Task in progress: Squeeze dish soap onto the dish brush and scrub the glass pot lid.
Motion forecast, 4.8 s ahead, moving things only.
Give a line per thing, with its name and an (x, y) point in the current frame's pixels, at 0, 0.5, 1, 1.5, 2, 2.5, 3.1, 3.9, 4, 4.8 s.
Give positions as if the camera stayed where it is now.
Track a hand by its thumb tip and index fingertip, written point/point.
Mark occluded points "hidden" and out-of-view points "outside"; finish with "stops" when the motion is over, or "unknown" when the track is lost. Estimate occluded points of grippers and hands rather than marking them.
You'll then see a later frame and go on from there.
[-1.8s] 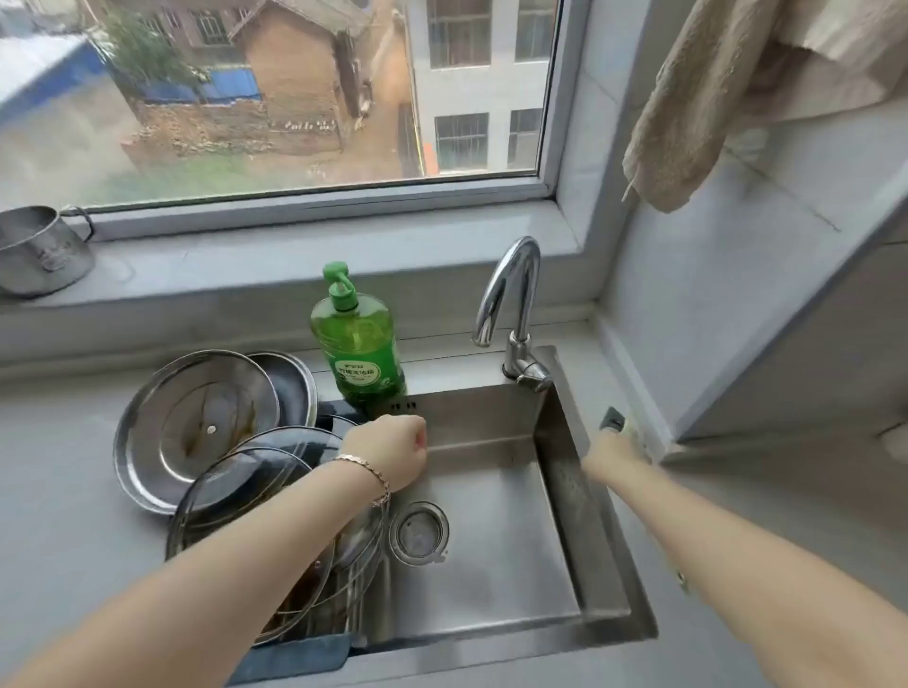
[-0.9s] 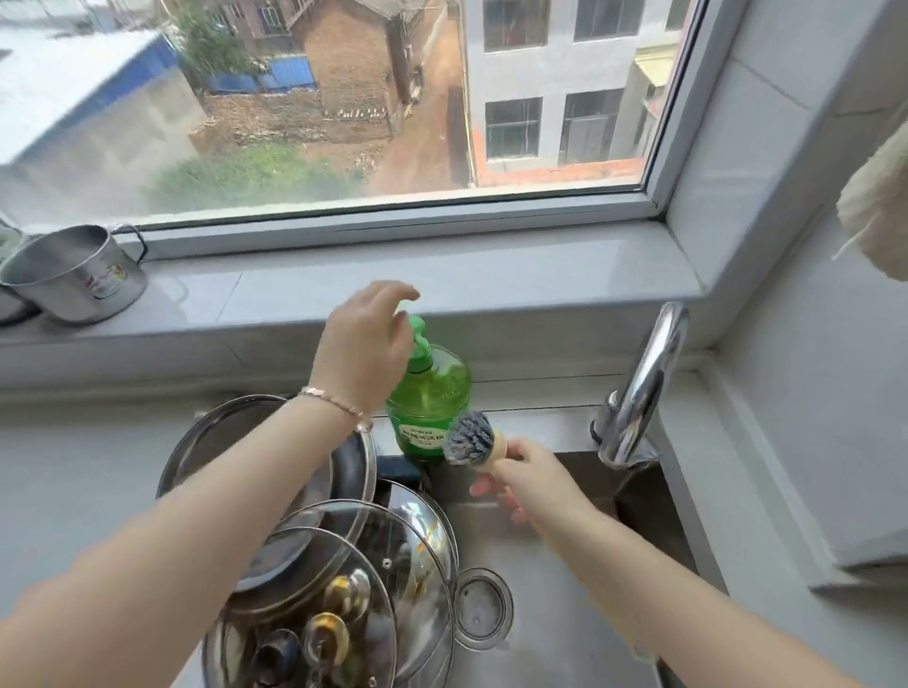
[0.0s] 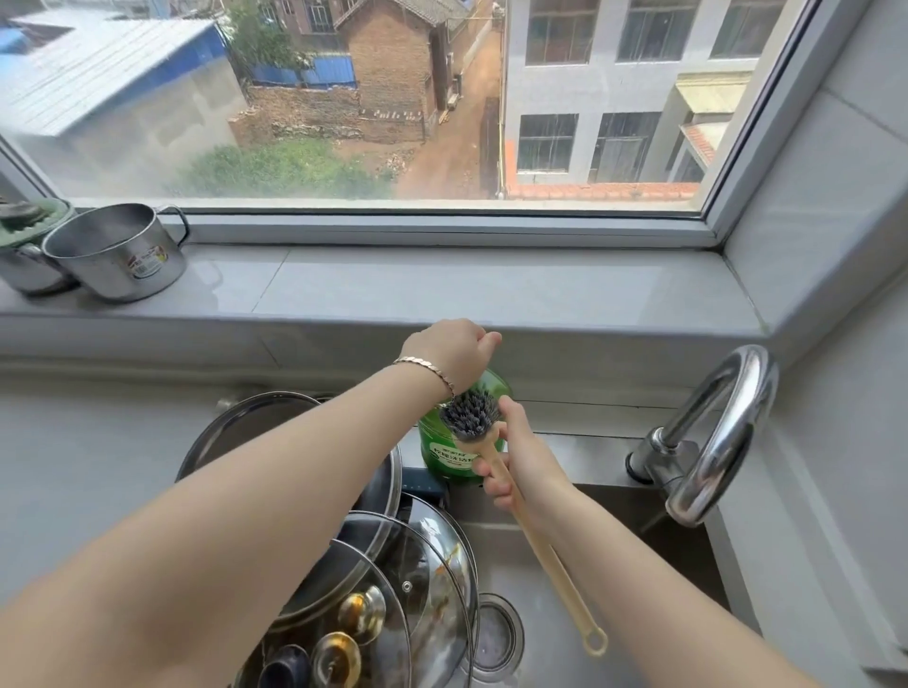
wooden-handled dish brush: (475, 423) (477, 464) (540, 610) (536, 646) (560, 637) (596, 652) (586, 667) (602, 580) (566, 604) outside
glass pot lid with black knob: (312, 641) (312, 641) (310, 669) outside outside outside outside outside outside (508, 628)
left hand: (493, 324)/(478, 361) (464, 298)/(450, 280) (401, 588)/(388, 546) (338, 647)/(287, 636) (460, 600)/(431, 685) (537, 651)/outside (531, 654)/outside (540, 645)/outside (516, 615)/outside (419, 603)/(466, 646)
right hand: (498, 398)/(472, 439) (497, 432)/(485, 479) (551, 575)/(552, 626) (549, 609)/(548, 662) (570, 641)/(561, 562) (594, 671)/(600, 580) outside/(583, 602) (595, 582)/(606, 525) (563, 623)/(571, 546) outside/(594, 637)

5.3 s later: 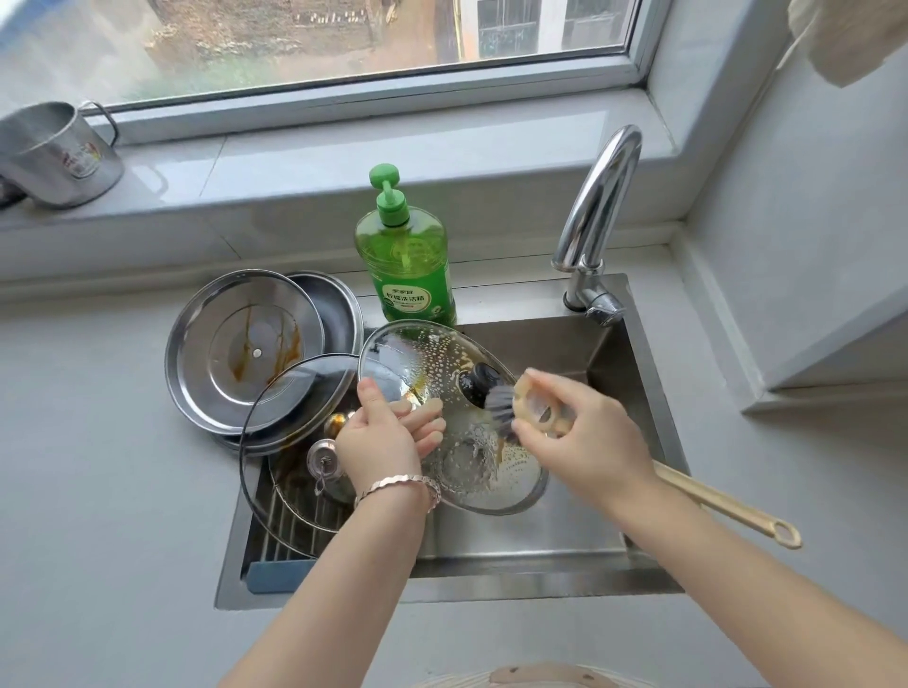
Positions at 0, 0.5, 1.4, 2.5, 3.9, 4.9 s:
wooden-handled dish brush: (525, 406) (519, 389) (538, 404) (488, 347) (570, 409) (568, 390)
glass pot lid with black knob: (454, 416) (467, 423) (479, 428) (514, 448) (459, 414) (485, 464)
left hand: (363, 376)/(408, 401) (391, 359)/(424, 398) (419, 364)/(446, 406) (443, 362)/(477, 409) (352, 355)/(390, 396) (393, 376)/(410, 422)
right hand: (515, 416)/(519, 360) (508, 363)/(512, 378) (527, 377)/(540, 398) (478, 356)/(484, 286) (567, 405)/(575, 364) (564, 385)/(571, 344)

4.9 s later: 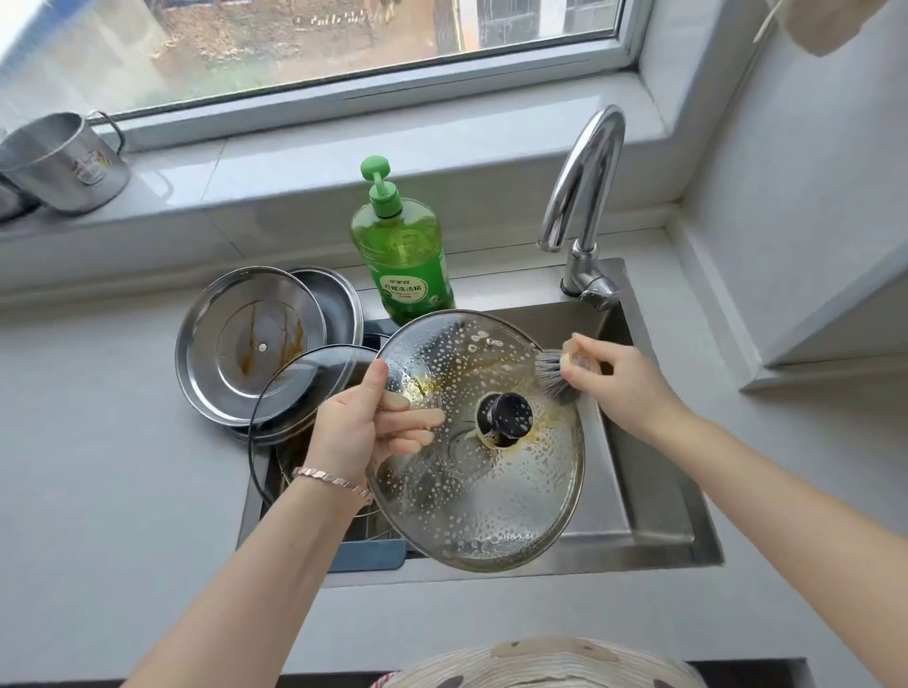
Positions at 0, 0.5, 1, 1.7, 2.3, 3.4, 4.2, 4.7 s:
wooden-handled dish brush: (559, 369) (524, 349) (598, 328) (618, 374) (627, 376) (590, 376) (666, 355) (564, 447)
glass pot lid with black knob: (475, 440) (483, 435) (500, 412) (494, 443) (500, 420) (512, 415) (501, 398) (441, 346)
left hand: (385, 357)/(403, 401) (451, 378)/(438, 402) (505, 410)/(427, 414) (456, 430)/(396, 438) (492, 374)/(442, 399) (540, 397)/(464, 403) (412, 323)/(414, 364) (304, 355)/(352, 376)
right hand: (554, 363)/(561, 325) (509, 359)/(502, 340) (554, 338)/(570, 341) (570, 412)/(586, 381) (570, 396)/(592, 373) (555, 398)/(553, 376) (607, 351)/(632, 356) (530, 426)/(550, 439)

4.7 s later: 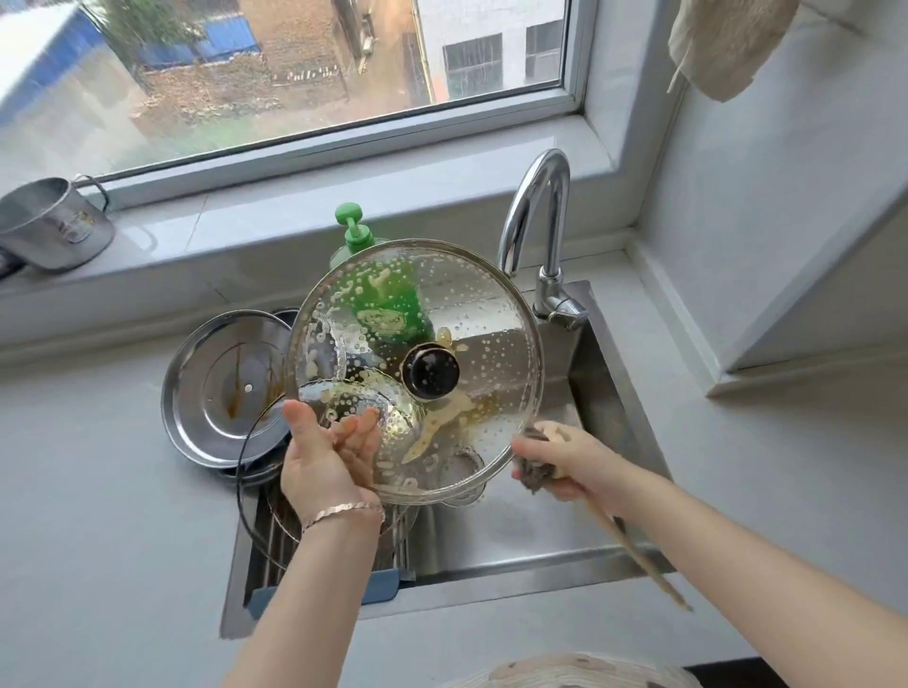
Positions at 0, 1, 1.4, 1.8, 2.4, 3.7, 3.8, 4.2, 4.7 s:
wooden-handled dish brush: (539, 460) (630, 394) (630, 397) (524, 428) (504, 426) (520, 360) (498, 360) (479, 373) (476, 495)
glass pot lid with black knob: (416, 372) (515, 440) (507, 468) (492, 462) (494, 457) (525, 466) (524, 461) (512, 451) (479, 429)
left hand: (286, 389)/(333, 406) (425, 434)/(393, 418) (430, 516)/(433, 423) (438, 509)/(433, 417) (445, 498)/(436, 405) (471, 506)/(462, 404) (478, 500)/(468, 400) (459, 493)/(464, 391) (424, 487)/(426, 381)
right hand: (505, 442)/(525, 453) (595, 440)/(590, 439) (586, 403)/(608, 408) (519, 436)/(519, 378) (498, 429)/(496, 374) (508, 356)/(528, 316) (483, 361)/(503, 319) (468, 382)/(462, 320) (473, 511)/(443, 439)

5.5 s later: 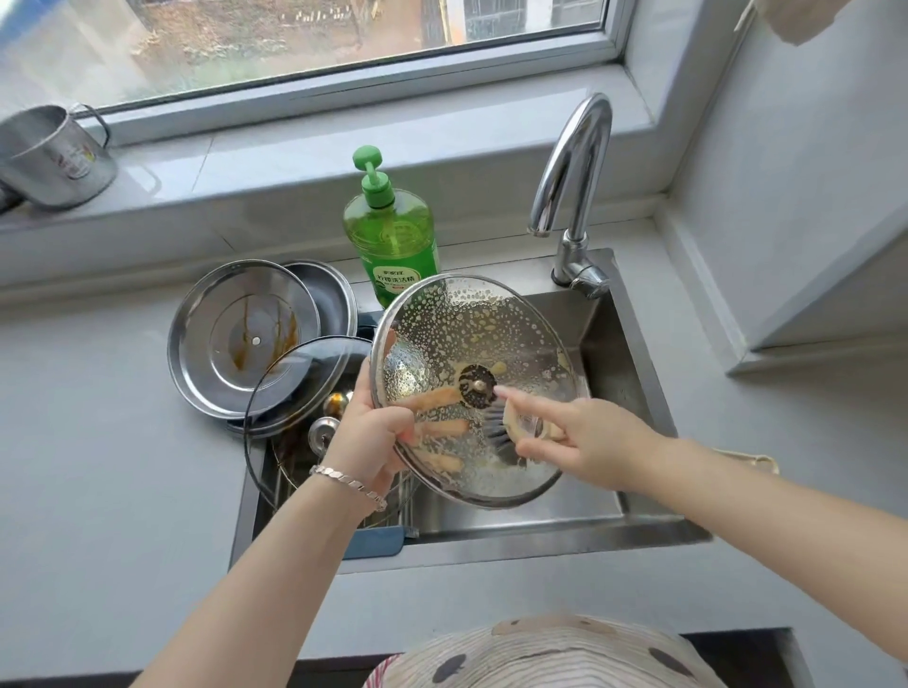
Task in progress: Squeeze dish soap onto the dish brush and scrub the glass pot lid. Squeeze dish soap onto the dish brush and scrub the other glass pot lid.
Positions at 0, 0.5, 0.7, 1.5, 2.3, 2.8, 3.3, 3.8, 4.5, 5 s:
wooden-handled dish brush: (514, 428) (547, 430) (535, 451) (551, 368) (477, 328) (536, 372) (630, 399) (627, 394) (469, 313) (387, 238)
glass pot lid with black knob: (477, 390) (470, 394) (476, 396) (482, 416) (511, 420) (486, 431) (539, 413) (538, 411) (531, 417) (531, 417)
left hand: (412, 441)/(407, 334) (408, 446)/(410, 337) (416, 452)/(410, 340) (426, 460)/(418, 352) (448, 460)/(445, 358) (436, 465)/(432, 365) (496, 416)/(495, 387) (526, 422)/(493, 431) (387, 204)/(396, 177) (384, 161)/(391, 169)
right hand: (512, 435)/(487, 377) (546, 444)/(516, 395) (538, 468)/(505, 415) (541, 382)/(531, 333) (471, 332)/(480, 282) (526, 374)/(532, 339) (618, 399)/(619, 394) (613, 395)/(614, 383) (482, 301)/(468, 331) (403, 226)/(390, 251)

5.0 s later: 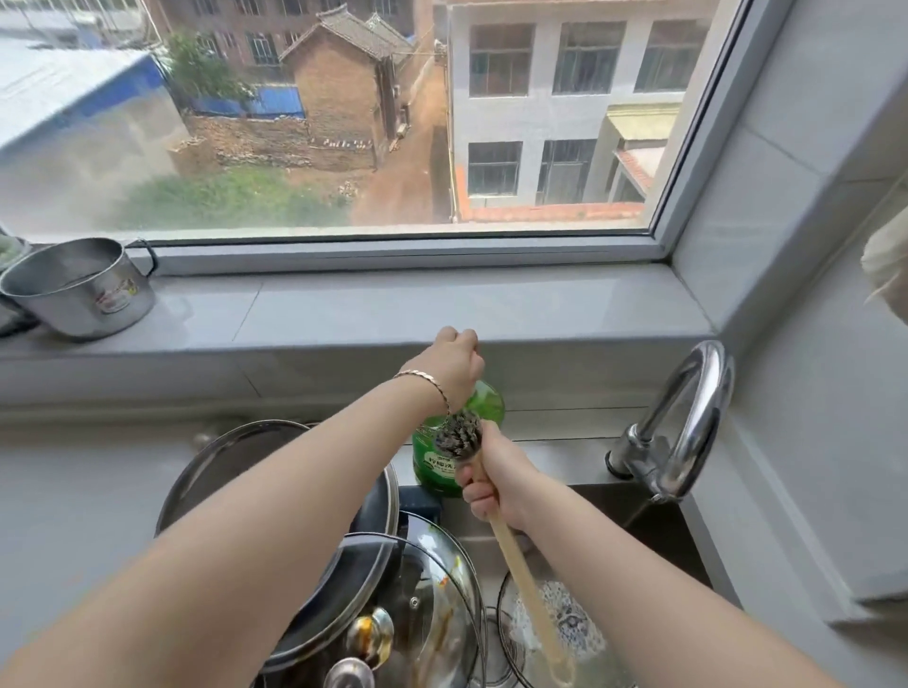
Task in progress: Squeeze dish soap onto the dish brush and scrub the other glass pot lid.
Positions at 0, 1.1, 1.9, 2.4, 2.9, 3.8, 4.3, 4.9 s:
wooden-handled dish brush: (460, 438) (458, 447) (454, 666) outside (646, 608) (704, 563) outside (668, 681)
glass pot lid with silver knob: (362, 645) (362, 645) (361, 685) outside outside outside outside outside
left hand: (465, 355)/(467, 358) (468, 359)/(486, 332) (441, 564)/(398, 555) (432, 573)/(377, 609) (562, 556)/(567, 630) (622, 620)/outside (587, 627)/outside (549, 623)/outside
right hand: (476, 423)/(465, 458) (474, 428)/(465, 466) (456, 609)/(488, 665) (494, 625)/outside (643, 617)/(644, 550) (691, 567)/(676, 523) outside/(602, 636) outside/(641, 623)

